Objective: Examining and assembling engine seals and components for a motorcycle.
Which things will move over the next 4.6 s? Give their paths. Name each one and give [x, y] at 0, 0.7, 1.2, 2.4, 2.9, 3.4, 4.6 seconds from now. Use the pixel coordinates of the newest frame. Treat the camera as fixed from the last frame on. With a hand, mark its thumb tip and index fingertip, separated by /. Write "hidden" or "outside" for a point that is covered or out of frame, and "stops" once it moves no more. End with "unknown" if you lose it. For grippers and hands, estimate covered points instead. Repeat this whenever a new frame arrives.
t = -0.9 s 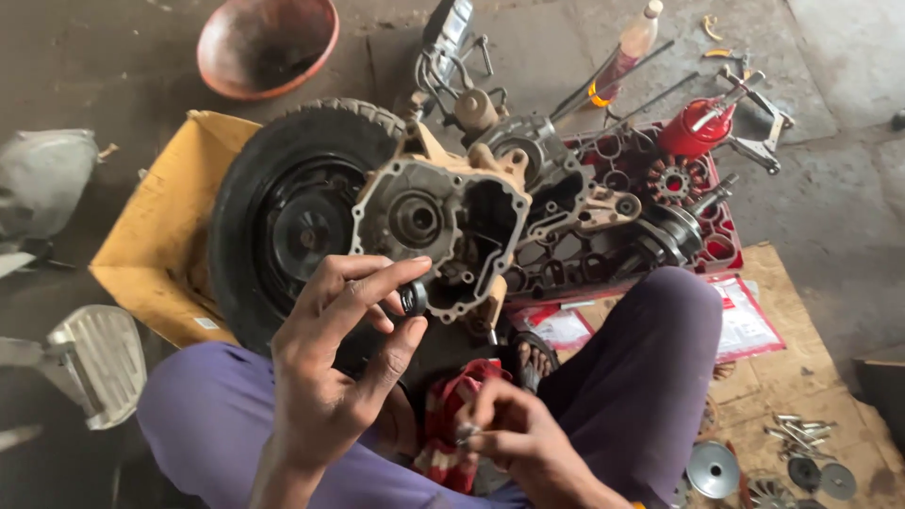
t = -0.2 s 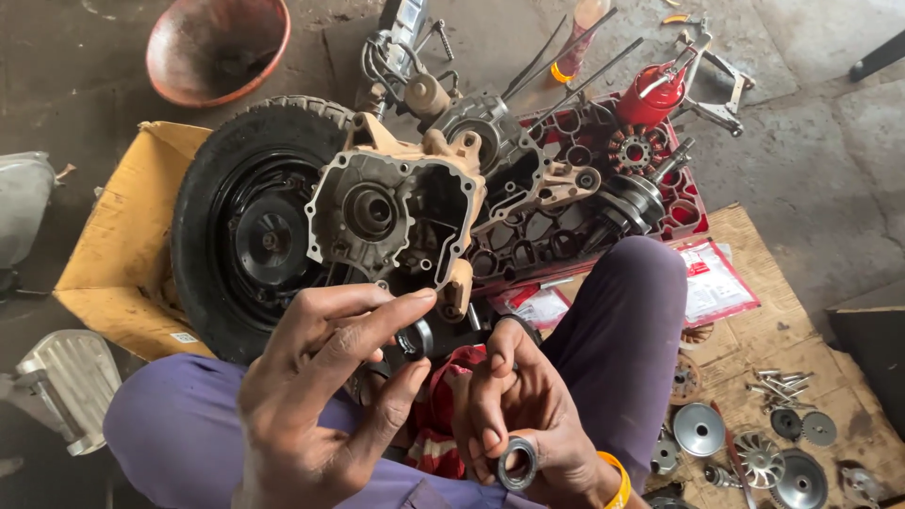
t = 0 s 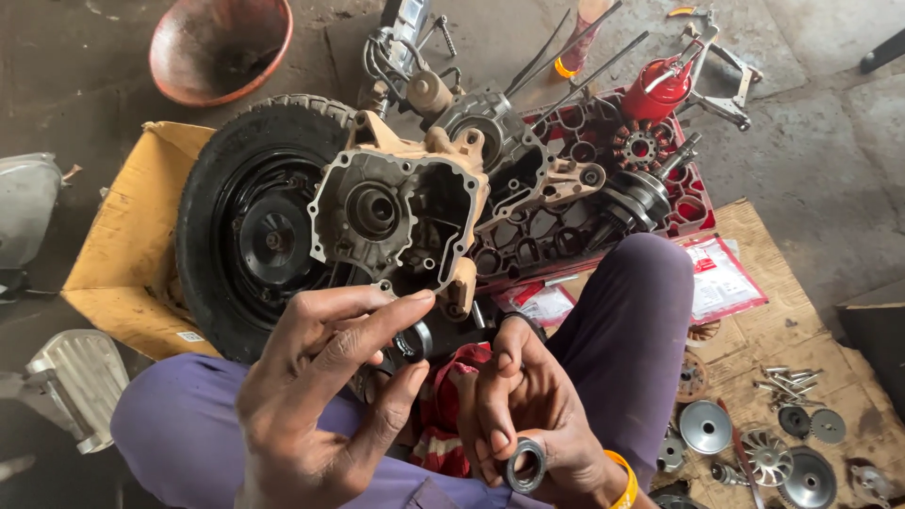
black ring-shaped oil seal: [413, 339] [423, 349] [430, 365] [442, 339] [459, 349] [458, 352] [375, 292]
black ring-shaped oil seal: [525, 465] [466, 363] [483, 387] [490, 354] [494, 346] [493, 350] hidden
left hand: [419, 362]/[413, 301] [433, 369]/[423, 306] [443, 387]/[430, 324] [423, 335]/[439, 299] [457, 371]/[455, 304] [453, 372]/[454, 307] [372, 305]/[370, 286]
right hand: [521, 438]/[508, 360] [482, 387]/[459, 360] [486, 413]/[480, 348] [491, 379]/[497, 330] [502, 371]/[506, 320] [499, 378]/[501, 321] [443, 388]/[439, 367]

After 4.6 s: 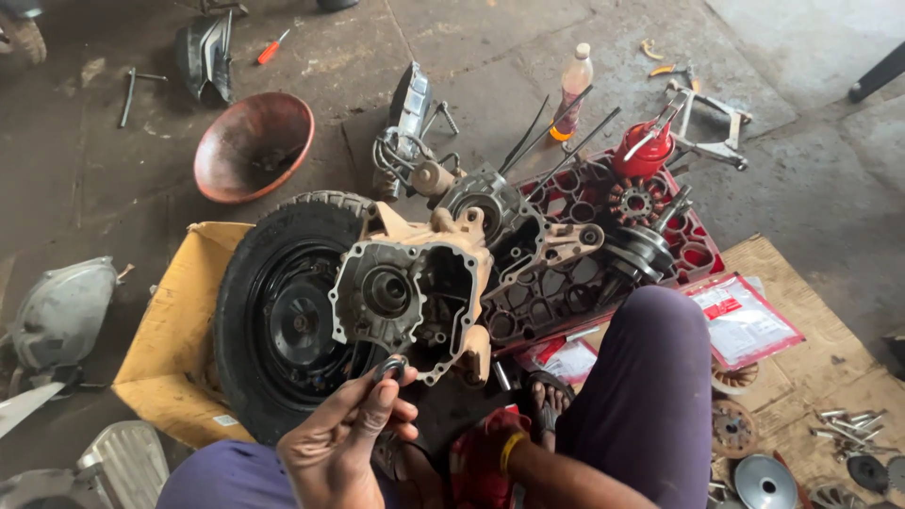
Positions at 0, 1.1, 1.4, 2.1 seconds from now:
black ring-shaped oil seal: [390, 370] [456, 428] [485, 448] [504, 453]
left hand: [388, 383]/[386, 365] [463, 426]/[439, 430] [480, 453]/[457, 447] [483, 465]/[483, 444]
right hand: [472, 457]/[466, 434] [495, 430]/[469, 416] [507, 465]/[490, 447] [508, 475]/[488, 453]

